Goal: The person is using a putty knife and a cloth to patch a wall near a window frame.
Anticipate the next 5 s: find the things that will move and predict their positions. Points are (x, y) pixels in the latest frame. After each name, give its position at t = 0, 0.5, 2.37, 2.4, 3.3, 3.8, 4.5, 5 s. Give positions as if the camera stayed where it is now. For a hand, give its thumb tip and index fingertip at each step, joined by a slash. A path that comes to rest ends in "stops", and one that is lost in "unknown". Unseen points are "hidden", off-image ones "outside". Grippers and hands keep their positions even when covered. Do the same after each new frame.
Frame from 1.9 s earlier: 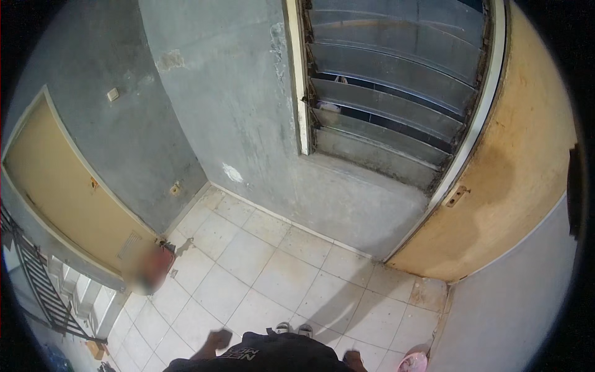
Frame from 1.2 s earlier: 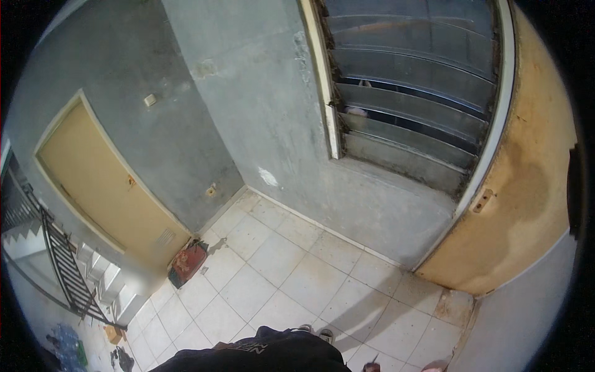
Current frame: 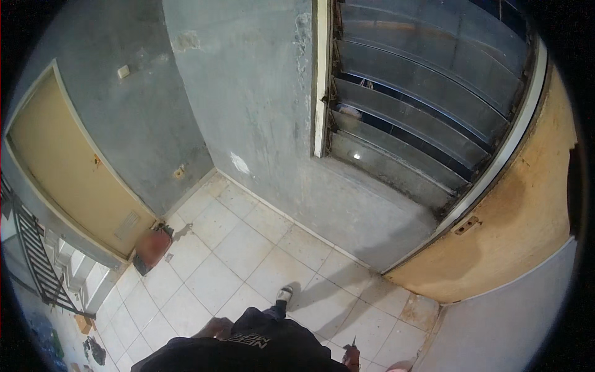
metal putty knife: (352, 348) (372, 232) (316, 42) (316, 42) (316, 43) (317, 37) (322, 50) (320, 47)
folded sandpaper sheet with blue and white backing: (224, 326) (265, 239) hidden hidden hidden hidden (285, 74) (282, 79)
left hand: (228, 325)/(231, 328) (267, 235)/(267, 235) (323, 105)/(335, 87) (323, 105)/(335, 87) (318, 102)/(321, 96) (322, 100)/(322, 93) (293, 75)/(293, 67) (289, 82)/(291, 74)
right hand: (344, 349)/(344, 347) (369, 231)/(383, 226) (320, 49)/(322, 36) (320, 48)/(322, 35) (319, 52)/(319, 32) (320, 44)/(320, 35) (328, 61)/(321, 33) (327, 59)/(319, 31)

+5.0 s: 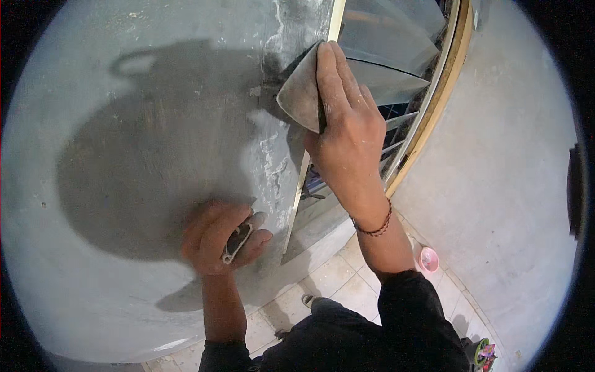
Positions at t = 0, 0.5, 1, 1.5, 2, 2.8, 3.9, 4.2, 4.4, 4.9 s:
metal putty knife: (303, 93) (307, 75) (313, 81) (335, 108) (334, 76) (305, 43) (294, 30) (291, 34) (302, 33) (336, 16)
folded sandpaper sheet with blue and white backing: (238, 241) (241, 242) (242, 240) (246, 243) (247, 246) (249, 234) (250, 239) (248, 240) (246, 239) (255, 240)
left hand: (272, 233)/(241, 209) (276, 235)/(244, 214) (275, 234)/(244, 212) (280, 237)/(247, 218) (280, 239)/(249, 218) (283, 231)/(250, 211) (288, 243)/(252, 211) (283, 248)/(251, 215) (281, 246)/(248, 214) (290, 240)/(253, 213)
right hand: (319, 119)/(326, 46) (318, 97)/(335, 29) (329, 103)/(336, 31) (325, 92)/(322, 50) (338, 55)/(325, 12) (341, 55)/(342, 8) (334, 40)/(328, 3) (328, 44)/(340, 12) (333, 46)/(349, 18) (358, 28)/(363, 22)

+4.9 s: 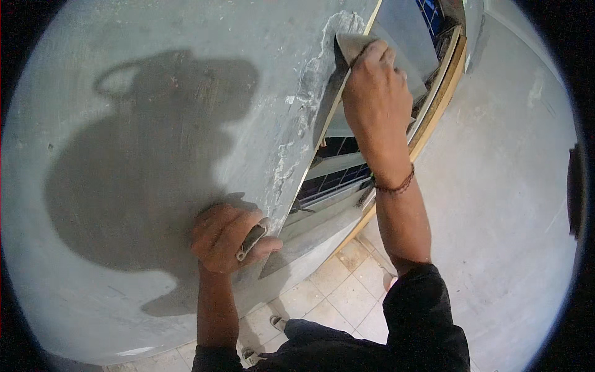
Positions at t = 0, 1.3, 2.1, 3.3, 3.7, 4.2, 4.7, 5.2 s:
metal putty knife: (352, 49) (352, 39) (339, 283) (336, 259) (323, 269) (333, 254) (332, 266) (328, 256)
folded sandpaper sheet with blue and white backing: (253, 240) (247, 243) (257, 341) (310, 6) outside (321, 40) (316, 41) (311, 45)
left hand: (287, 243)/(254, 213) (283, 247)/(249, 215) (261, 338)/(252, 336) (307, 29)/outside (310, 6)/outside (307, 55)/(348, 28) (307, 68)/(340, 38) (304, 74)/(331, 46)
right hand: (369, 62)/(374, 58) (348, 58)/(351, 57) (332, 284)/(329, 287) (334, 265)/(325, 261) (322, 274)/(311, 271) (333, 261)/(323, 256) (331, 272)/(321, 268) (328, 263)/(318, 258)

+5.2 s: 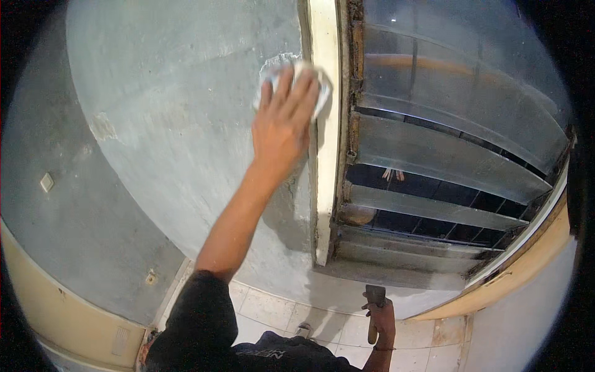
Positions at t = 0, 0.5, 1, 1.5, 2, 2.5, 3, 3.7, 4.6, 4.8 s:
metal putty knife: (375, 301) (376, 311) (388, 307) (388, 321) (391, 316) (370, 306) (361, 294) (333, 147) (328, 232) (311, 263)
folded sandpaper sheet with blue and white backing: (291, 89) (283, 65) (278, 9) (273, 41) (273, 122) (274, 95) (290, 132) (282, 131) (284, 285) (286, 296)
left hand: (302, 112)/(313, 82) (296, 86)/(313, 67) (298, 25)/(303, 5) (269, 59)/(296, 48) (263, 141)/(284, 112) (272, 119)/(290, 84) (292, 147)/(313, 116) (293, 151)/(305, 120) (279, 286)/(285, 279) (278, 297)/(286, 291)
right hand: (369, 306)/(367, 296) (369, 313)/(368, 304) (382, 310)/(382, 300) (381, 323)/(381, 315) (384, 317)/(384, 310) (364, 311)/(361, 302) (355, 299)/(352, 289) (355, 142)/(321, 108) (318, 244)/(329, 201) (298, 282)/(315, 235)

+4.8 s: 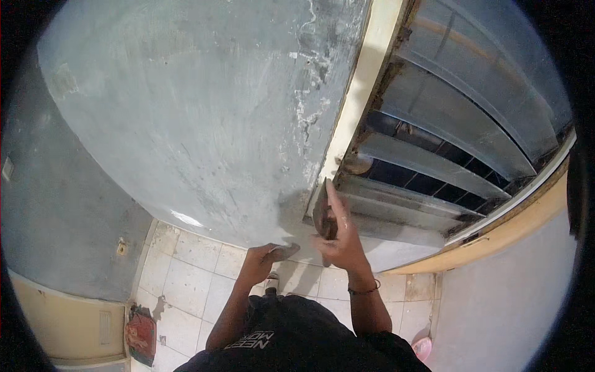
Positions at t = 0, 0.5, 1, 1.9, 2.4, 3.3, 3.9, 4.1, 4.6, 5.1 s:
metal putty knife: (324, 214) (288, 215) (302, 184) (323, 161) (327, 160) (333, 150) (346, 128) (351, 144) (354, 133) (356, 129)
folded sandpaper sheet with blue and white backing: (283, 252) (288, 286) (232, 272) (222, 253) (221, 258) (217, 254) (218, 254) (213, 254) (214, 249) (212, 249)
left hand: (274, 253)/(282, 246) (280, 284)/(289, 281) (229, 270)/(234, 269) (216, 249)/(220, 251) (214, 252)/(217, 255) (211, 249)/(215, 254) (210, 249)/(216, 252) (205, 248)/(207, 254) (206, 244)/(211, 250) (203, 243)/(209, 249)
right hand: (309, 237)/(328, 182) (276, 232)/(302, 198) (288, 210)/(307, 186) (310, 180)/(322, 158) (313, 174)/(328, 152) (318, 168)/(334, 144) (328, 155)/(341, 130) (333, 160)/(350, 139) (338, 154)/(355, 132) (338, 156)/(356, 132)

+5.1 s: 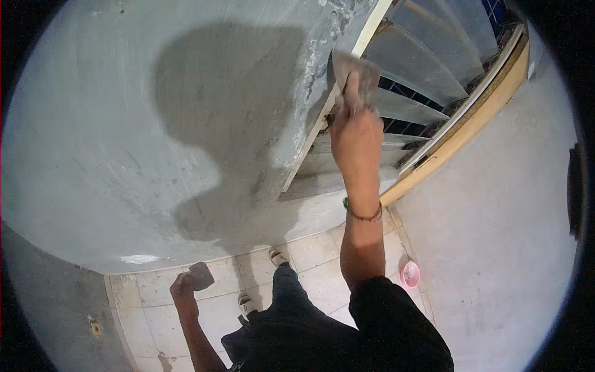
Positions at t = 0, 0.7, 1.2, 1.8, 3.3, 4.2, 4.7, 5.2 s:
metal putty knife: (354, 79) (353, 93) (355, 86) (350, 95) (356, 86) (355, 61) stops
folded sandpaper sheet with blue and white backing: (199, 276) (197, 274) (198, 277) (204, 272) (224, 224) (278, 43) stops
left hand: (187, 276)/(195, 278) (187, 274)/(192, 275) (187, 276)/(192, 276) (194, 271)/(198, 274) (220, 231)/(215, 224) (284, 68)/(299, 26) (274, 60)/(290, 19) (277, 63)/(292, 24)
right hand: (339, 108)/(353, 82) (342, 116)/(353, 90) (344, 106)/(356, 83) (339, 113)/(352, 89) (343, 111)/(354, 86) (340, 98)/(355, 69) (342, 92)/(353, 64) (344, 85)/(356, 58)

